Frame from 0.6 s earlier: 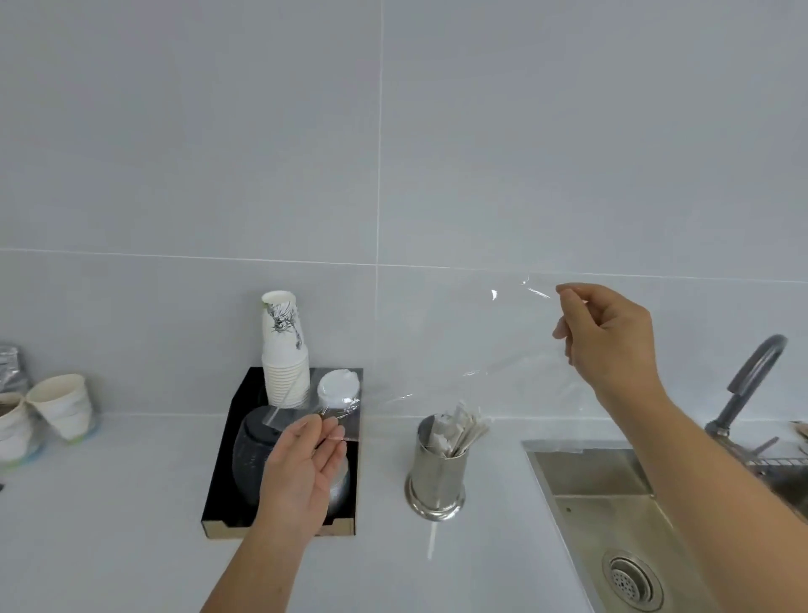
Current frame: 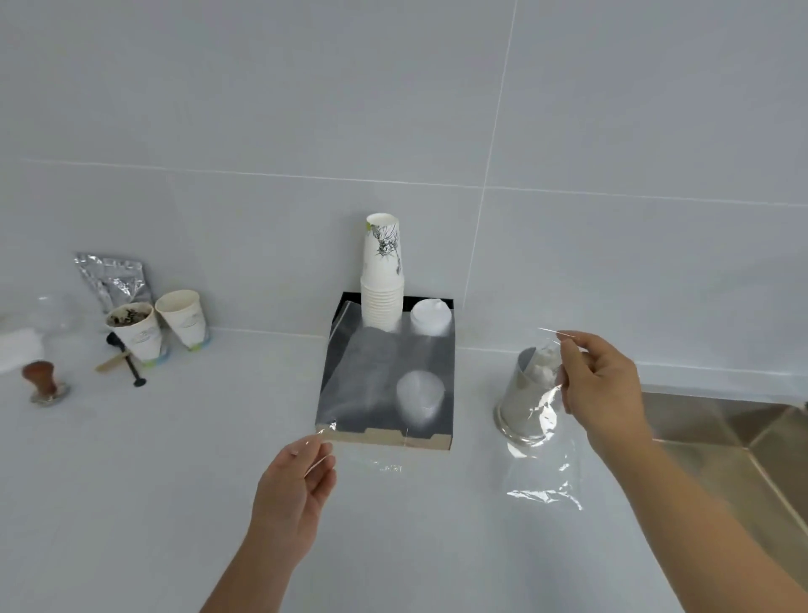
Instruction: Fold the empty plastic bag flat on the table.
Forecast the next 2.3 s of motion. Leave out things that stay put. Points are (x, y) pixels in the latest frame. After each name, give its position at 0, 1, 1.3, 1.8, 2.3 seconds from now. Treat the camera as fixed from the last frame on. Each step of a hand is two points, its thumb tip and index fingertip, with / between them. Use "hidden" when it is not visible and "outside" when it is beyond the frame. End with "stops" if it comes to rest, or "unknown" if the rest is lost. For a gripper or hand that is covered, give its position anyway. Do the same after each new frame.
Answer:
clear plastic bag: (448, 404) (388, 570) (394, 562) stops
left hand: (320, 440)/(322, 442) outside (321, 566)/(323, 546) (354, 578)/(349, 528) (349, 569)/(342, 519)
right hand: (571, 341)/(556, 336) (498, 520)/(507, 501) (464, 545)/(474, 512) (446, 587)/(456, 548) (461, 568)/(472, 524)

